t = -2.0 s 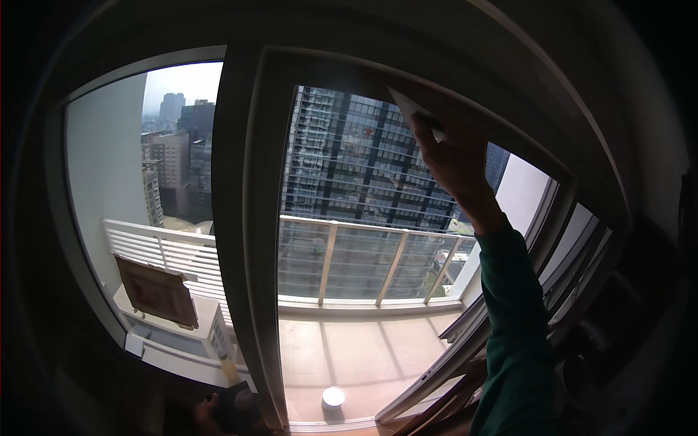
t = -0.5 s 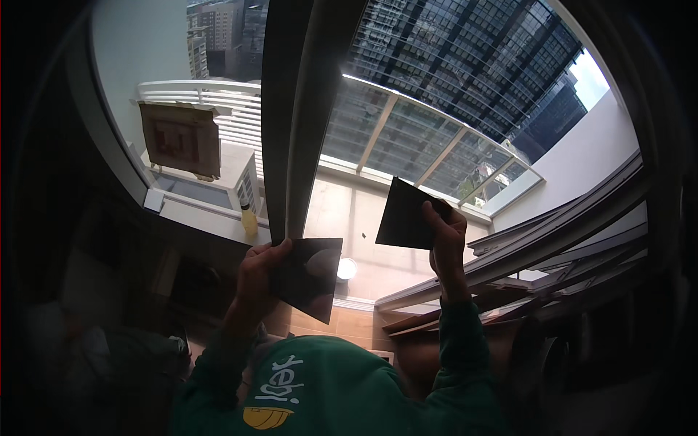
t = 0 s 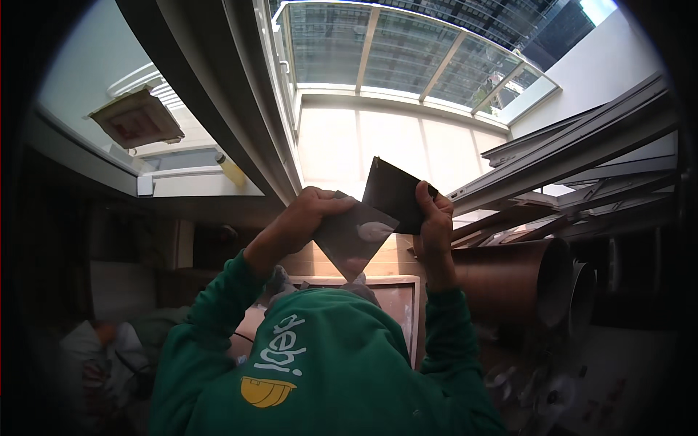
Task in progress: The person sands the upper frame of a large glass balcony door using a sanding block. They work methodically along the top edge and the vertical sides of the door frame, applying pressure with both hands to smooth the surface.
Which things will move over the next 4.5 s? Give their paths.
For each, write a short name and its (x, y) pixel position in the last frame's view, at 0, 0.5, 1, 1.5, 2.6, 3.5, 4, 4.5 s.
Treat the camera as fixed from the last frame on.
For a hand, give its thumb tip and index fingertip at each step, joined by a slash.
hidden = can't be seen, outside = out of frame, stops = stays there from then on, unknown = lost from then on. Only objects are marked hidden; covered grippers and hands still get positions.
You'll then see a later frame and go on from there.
metal scraper blade with putty blobs: (353, 234) (349, 203) (370, 197) (375, 212) (286, 208) (249, 197) (275, 184) (294, 171)
plain metal scraper blade: (395, 196) (403, 260) (359, 263) (378, 278) (341, 280) (299, 199) (317, 182) (345, 168)
left hand: (351, 197)/(357, 211) (333, 180)/(347, 185) (350, 199)/(358, 196) (339, 185)/(347, 186) (277, 222)/(280, 213) (239, 217)/(251, 228) (270, 203)/(279, 236) (269, 176)/(287, 166)
right hand: (423, 185)/(407, 188) (410, 240)/(403, 241) (369, 220)/(356, 231) (384, 235)/(375, 242) (326, 235)/(323, 251) (311, 220)/(291, 209) (330, 199)/(312, 185) (363, 199)/(353, 180)

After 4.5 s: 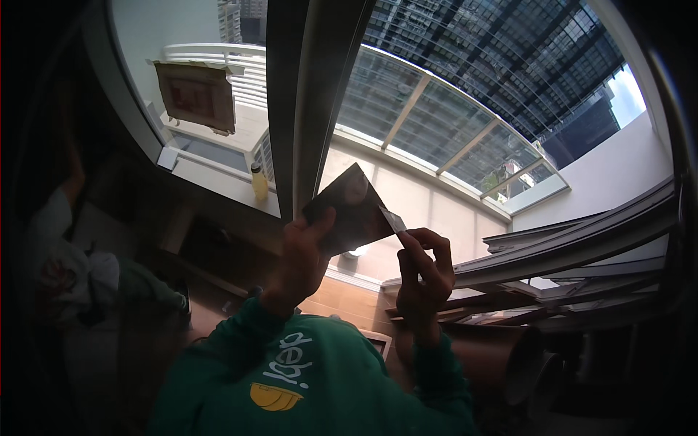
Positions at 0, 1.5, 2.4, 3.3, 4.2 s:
metal scraper blade with putty blobs: (349, 211) (365, 189) (171, 210) (135, 264) (129, 283)
plain metal scraper blade: (395, 225) (439, 231) (568, 30) outside hidden
left hand: (327, 208)/(342, 205) (343, 182)/(357, 184) (145, 220)/(152, 208) (148, 281)/(117, 268) (110, 295)/(114, 275)
right hand: (399, 254)/(400, 236) (445, 249)/(436, 237) (587, 81)/(587, 55) outside unknown

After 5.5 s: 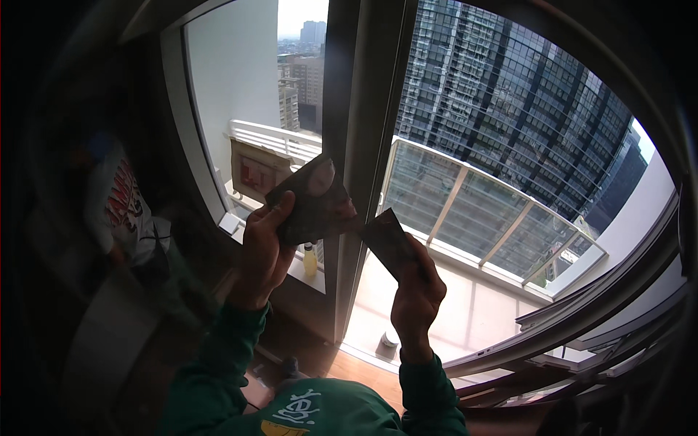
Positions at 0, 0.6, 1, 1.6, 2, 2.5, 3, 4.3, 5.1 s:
metal scraper blade with putty blobs: (314, 201) (321, 209) (333, 207) (212, 228) (178, 254) (176, 257) (186, 256) (376, 189) (352, 173)
plain metal scraper blade: (388, 242) (394, 242) (396, 237) (514, 56) (502, 15) (505, 7) (517, 15) (424, 219) (405, 222)
left hand: (285, 192)/(308, 186) (304, 200)/(315, 191) (329, 211)/(331, 203) (195, 244)/(194, 225) (162, 257)/(170, 243) (153, 261)/(157, 245) (170, 258)/(176, 240) (360, 179)/(372, 173) (343, 174)/(347, 170)
right hand: (408, 263)/(406, 232) (398, 270)/(393, 253) (397, 278)/(382, 253) (539, 77)/(525, 65) (519, 25)/(504, 22) (540, 17)/(519, 4) (531, 27)/(521, 26) (422, 246)/(426, 217) (405, 255)/(390, 228)

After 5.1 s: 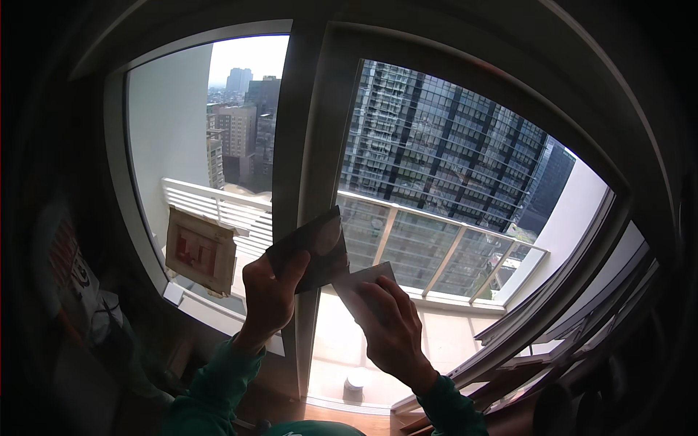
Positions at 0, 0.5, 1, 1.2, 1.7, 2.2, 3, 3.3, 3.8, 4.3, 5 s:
metal scraper blade with putty blobs: (312, 252) (204, 296) (190, 307) (195, 306) (201, 312) (205, 311) (313, 246) (332, 253) (267, 270) (216, 288) (205, 288)
plain metal scraper blade: (365, 288) (456, 121) (440, 76) (438, 74) (448, 104) (423, 172) (378, 278) (377, 274) (467, 170) (400, 73) (396, 173)
left hand: (305, 255)/(305, 249) (189, 303)/(186, 288) (170, 308)/(172, 301) (175, 307)/(176, 300) (185, 312)/(189, 315) (189, 313)/(191, 305) (289, 235)/(303, 231) (317, 244)/(329, 236) (242, 262)/(255, 249) (193, 285)/(202, 271) (189, 295)/(197, 280)
right hand: (369, 316)/(353, 296) (440, 150)/(454, 113) (426, 96)/(437, 66) (424, 95)/(435, 63) (449, 107)/(446, 99) (400, 45)/(400, 58) (395, 292)/(394, 268) (379, 303)/(380, 276) (473, 198)/(476, 168) (414, 86)/(414, 76) (425, 189)/(412, 169)

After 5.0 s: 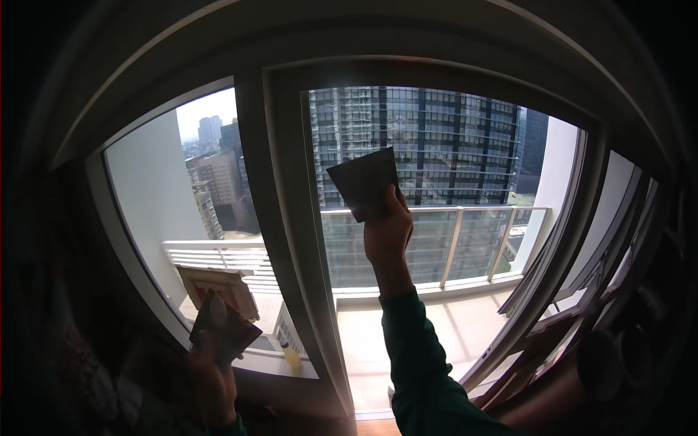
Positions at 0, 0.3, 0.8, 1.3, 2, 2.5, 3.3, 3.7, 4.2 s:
metal scraper blade with putty blobs: (225, 328) (250, 296) (257, 278) (286, 234) (249, 306) (242, 328) (247, 333) (254, 333) (256, 333)
plain metal scraper blade: (365, 183) (411, 241) (418, 173) (371, 240) (462, 108) (459, 95) (440, 91) (429, 92) (444, 110)
left hand: (211, 337)/(216, 323) (223, 298)/(233, 284) (230, 281)/(238, 263) (283, 246)/(277, 227) (238, 316)/(231, 303) (238, 335)/(234, 324) (242, 336)/(237, 327) (246, 342)/(240, 333) (248, 340)/(244, 336)
right hand: (394, 189)/(379, 175) (438, 241)/(429, 226) (438, 178)/(432, 158) (379, 276)/(361, 259) (465, 115)/(459, 94) (454, 102)/(452, 79) (433, 100)/(430, 77) (427, 107)/(421, 81) (452, 117)/(444, 94)

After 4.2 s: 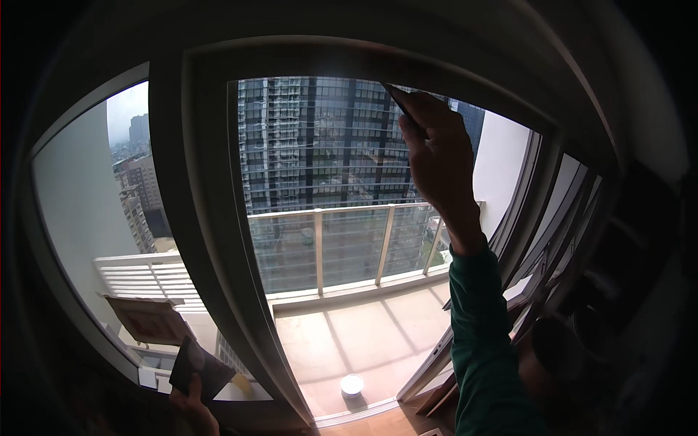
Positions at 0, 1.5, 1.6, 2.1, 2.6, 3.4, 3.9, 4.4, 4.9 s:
metal scraper blade with putty blobs: (201, 371) (214, 391) (216, 388) (211, 321) (284, 263) (316, 271) (291, 258) (186, 222) (184, 241)
plain metal scraper blade: (405, 108) (397, 102) (352, 100) (370, 278) (371, 278) (381, 276) (361, 307) (338, 216) (274, 142)
left hand: (194, 380)/(188, 374) (206, 395)/(203, 387) (206, 393)/(202, 385) (191, 327)/(196, 308) (262, 264)/(273, 248) (313, 274)/(303, 259) (292, 269)/(273, 254) (172, 205)/(185, 193) (162, 195)/(183, 222)
right hand: (413, 116)/(407, 89) (401, 66)/(400, 67) (360, 68)/(364, 72) (384, 277)/(376, 258) (393, 289)/(387, 263) (393, 294)/(387, 284) (377, 315)/(366, 309) (347, 224)/(341, 204) (279, 154)/(277, 138)

